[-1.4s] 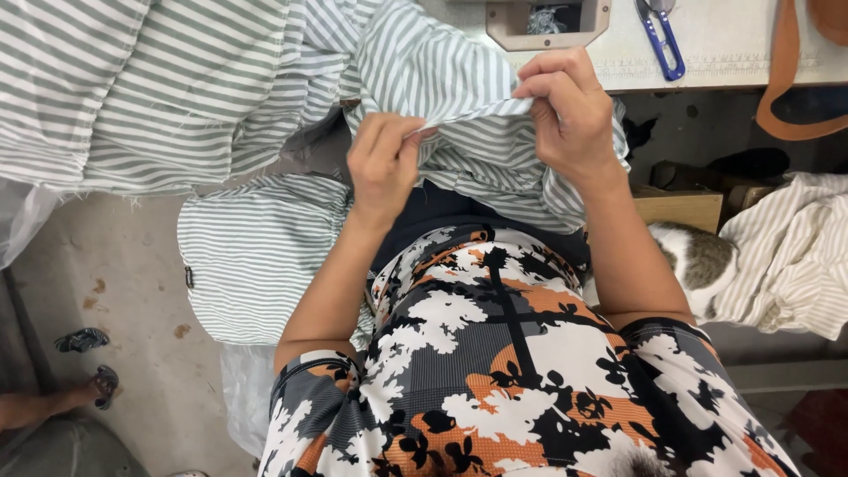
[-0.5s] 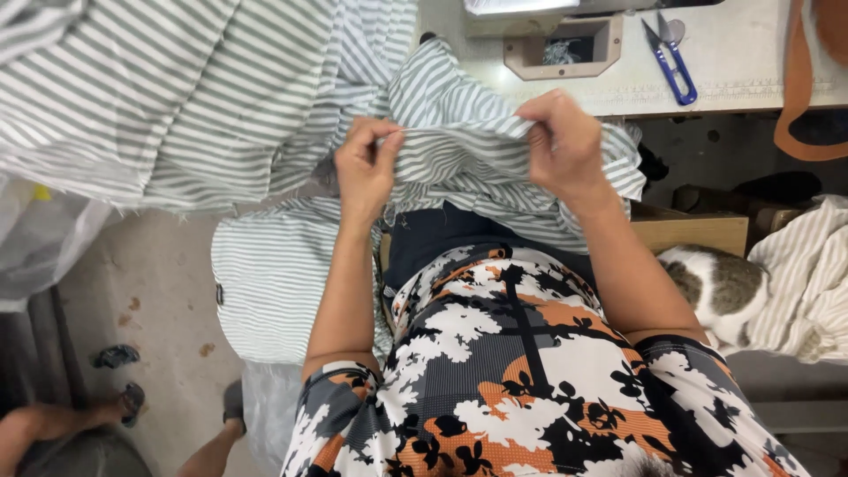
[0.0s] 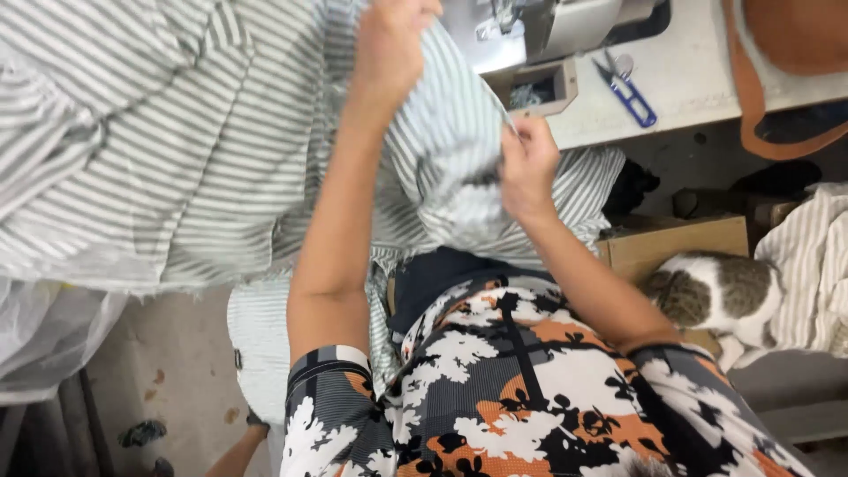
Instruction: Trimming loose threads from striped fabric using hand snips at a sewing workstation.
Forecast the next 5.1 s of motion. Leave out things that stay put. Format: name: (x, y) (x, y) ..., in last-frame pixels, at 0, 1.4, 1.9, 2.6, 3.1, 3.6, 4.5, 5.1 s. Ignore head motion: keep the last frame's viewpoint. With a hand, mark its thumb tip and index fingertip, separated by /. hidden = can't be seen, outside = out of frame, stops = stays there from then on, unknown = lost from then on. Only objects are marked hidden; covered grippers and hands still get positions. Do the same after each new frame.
green-and-white striped garment: (457, 152) (479, 135) (483, 138) (460, 123) (482, 130) (467, 125) (472, 140) (407, 46)
right hand: (507, 125)/(505, 131) (538, 110)/(538, 113) (538, 111)/(539, 110) (527, 110)/(529, 120) (535, 111)/(534, 107) (531, 105)/(532, 110) (519, 106)/(518, 103) (445, 102)/(451, 102)

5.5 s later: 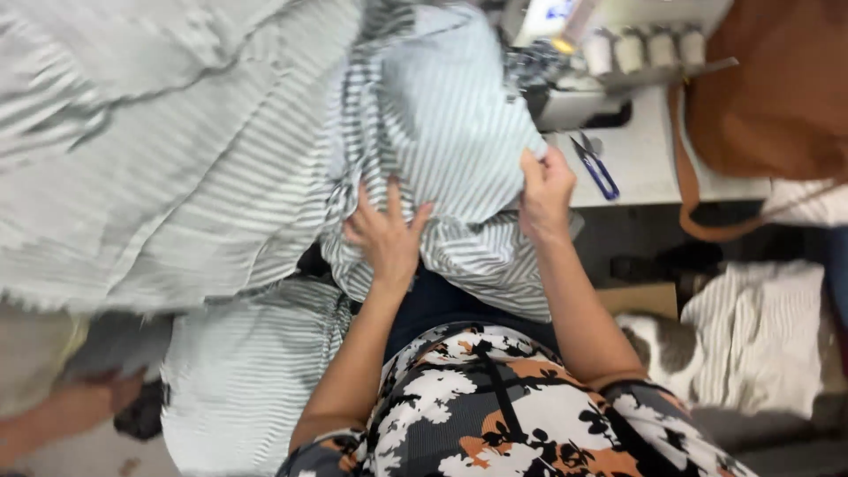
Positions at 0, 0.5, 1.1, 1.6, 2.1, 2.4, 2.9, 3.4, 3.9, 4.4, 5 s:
green-and-white striped garment: (450, 152) (460, 146) (457, 137) (476, 182) (484, 189) (491, 193) (498, 198) (492, 204) (494, 218) (486, 207) (483, 207)
left hand: (427, 200)/(387, 177) (361, 125)/(359, 137) (383, 76)/(386, 67) (514, 138)/(531, 116) (523, 141)/(531, 114) (520, 133)/(533, 111) (537, 150)/(547, 147) (501, 148)/(540, 137) (535, 175)/(537, 148) (518, 135)/(522, 136) (520, 127)/(522, 132)
right hand: (528, 154)/(530, 150) (528, 152)/(525, 156) (526, 158)/(524, 163) (530, 157)/(529, 164) (532, 155)/(534, 162) (529, 150)/(532, 146) (525, 146)/(537, 145) (526, 147)/(538, 145) (547, 158)/(548, 123) (566, 144)/(568, 124) (552, 121)/(550, 117)

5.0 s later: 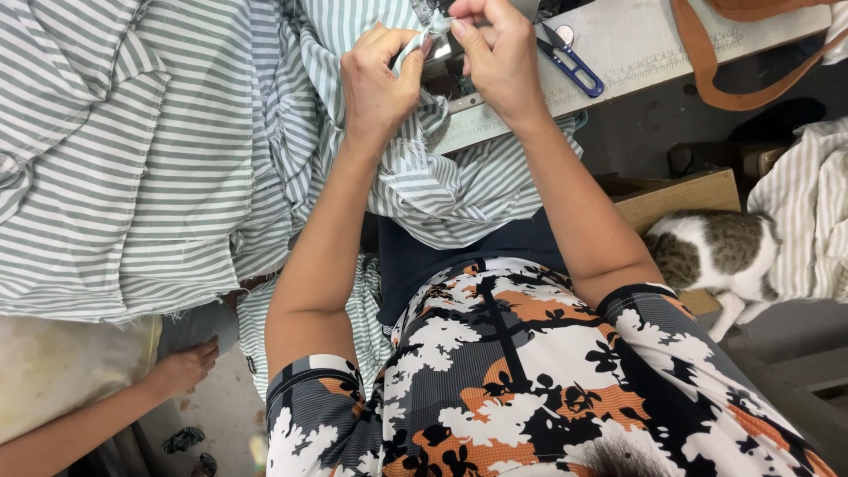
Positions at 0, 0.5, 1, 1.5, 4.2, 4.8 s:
green-and-white striped garment: (411, 146) (409, 147) (401, 155) (393, 148) (398, 141) (366, 144)
blue thread snips: (571, 61) (571, 61) (571, 61) (571, 61) (464, 73) (411, 59)
left hand: (421, 44)/(428, 49) (421, 57)/(431, 53) (423, 66)/(428, 56) (415, 60)/(418, 46) (327, 12)/outside (323, 104)/(317, 87)
right hand: (456, 24)/(452, 20) (445, 45)/(443, 49) (448, 43)/(429, 47) (460, 46)/(428, 38) (497, 75)/(502, 49) (483, 45)/(484, 13)

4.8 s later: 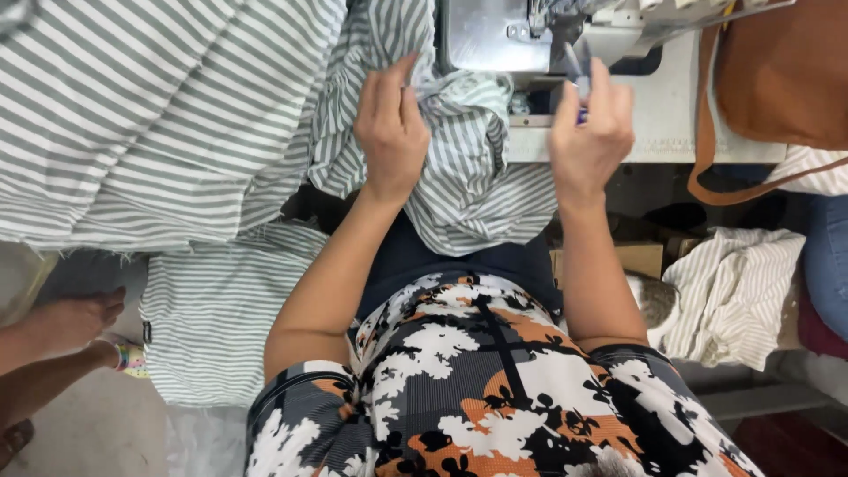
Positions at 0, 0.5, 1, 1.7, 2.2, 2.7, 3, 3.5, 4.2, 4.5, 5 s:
green-and-white striped garment: (444, 139) (453, 168) (454, 198) (463, 204) (445, 212) (458, 214) (468, 221) (466, 208) (439, 206) (433, 208) (453, 214)
blue thread snips: (580, 85) (611, 130) stops
right hand: (574, 88)/(590, 62) (486, 127)/(516, 95) (578, 177)/(577, 173) (535, 204)/(503, 177) (585, 226)/(576, 212) (549, 222)/(551, 212) (573, 222)/(562, 227) (500, 275)/(537, 247) (557, 220)/(563, 228) (559, 216)/(574, 233) (543, 251)/(552, 223)

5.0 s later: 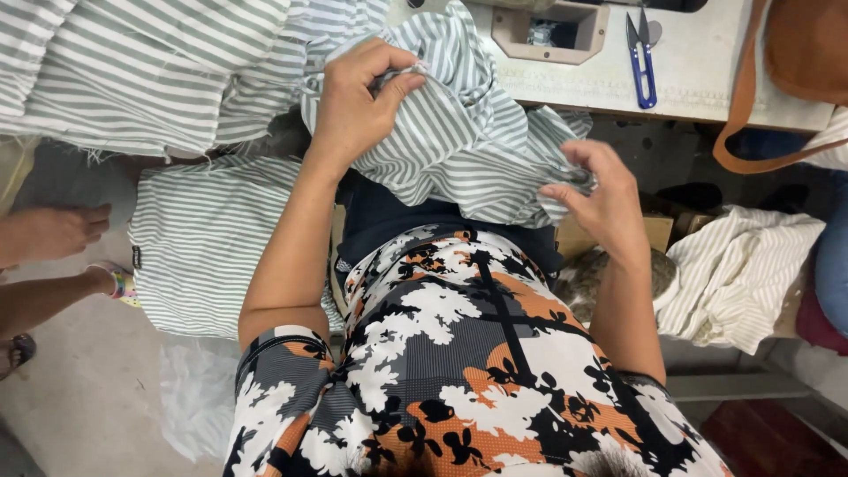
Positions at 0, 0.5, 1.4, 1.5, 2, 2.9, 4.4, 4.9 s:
green-and-white striped garment: (450, 126) (437, 123) (445, 120) (443, 125) (459, 67) (486, 53) (480, 61) (487, 77)
left hand: (422, 75)/(415, 74) (395, 79)/(389, 80) (404, 67)/(404, 74) (417, 58)/(415, 64) outside outside unknown
right hand: (545, 184)/(559, 154) (448, 150)/(461, 134) (464, 129)/(485, 126) (471, 127)/(478, 101) (539, 12)/(538, 39) outside/(557, 14) (549, 10)/(557, 39) (518, 215)/(480, 181)

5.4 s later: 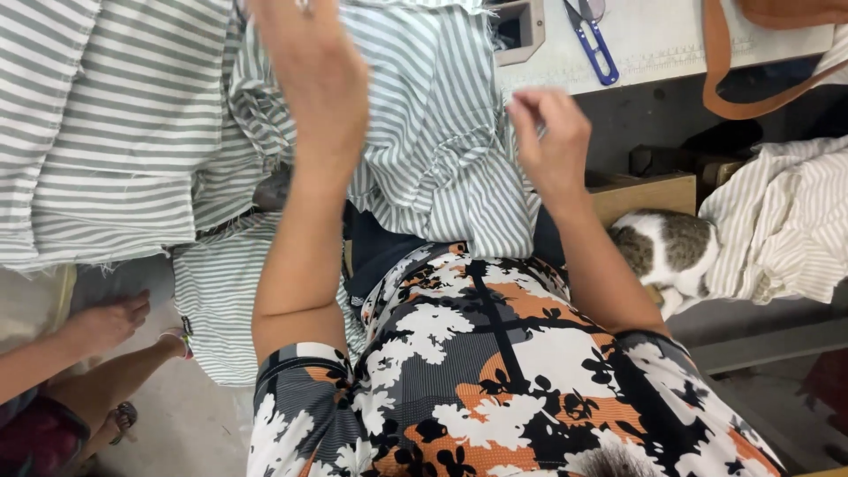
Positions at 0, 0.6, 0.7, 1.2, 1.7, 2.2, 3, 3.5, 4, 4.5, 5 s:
green-and-white striped garment: (417, 126) (444, 117) (450, 114) (452, 116) (429, 102) (429, 106) (390, 97) (380, 95) (374, 96) (395, 85) (405, 119)
left hand: (308, 47)/outside (462, 0)/(469, 7) outside/(469, 16) outside/(469, 8) outside/(456, 3) outside (461, 6)/outside outside outside (267, 101)/(264, 57) (313, 20)/outside
right hand: (510, 105)/(510, 100) (481, 38)/(476, 29) (477, 34)/(469, 26) (483, 38)/(477, 48) (484, 29)/(476, 36) (483, 27)/(481, 25) (481, 24)/(480, 28) (481, 19)/(481, 22) (483, 9)/(485, 22) (459, 157)/(444, 153) (486, 188)/(475, 175)

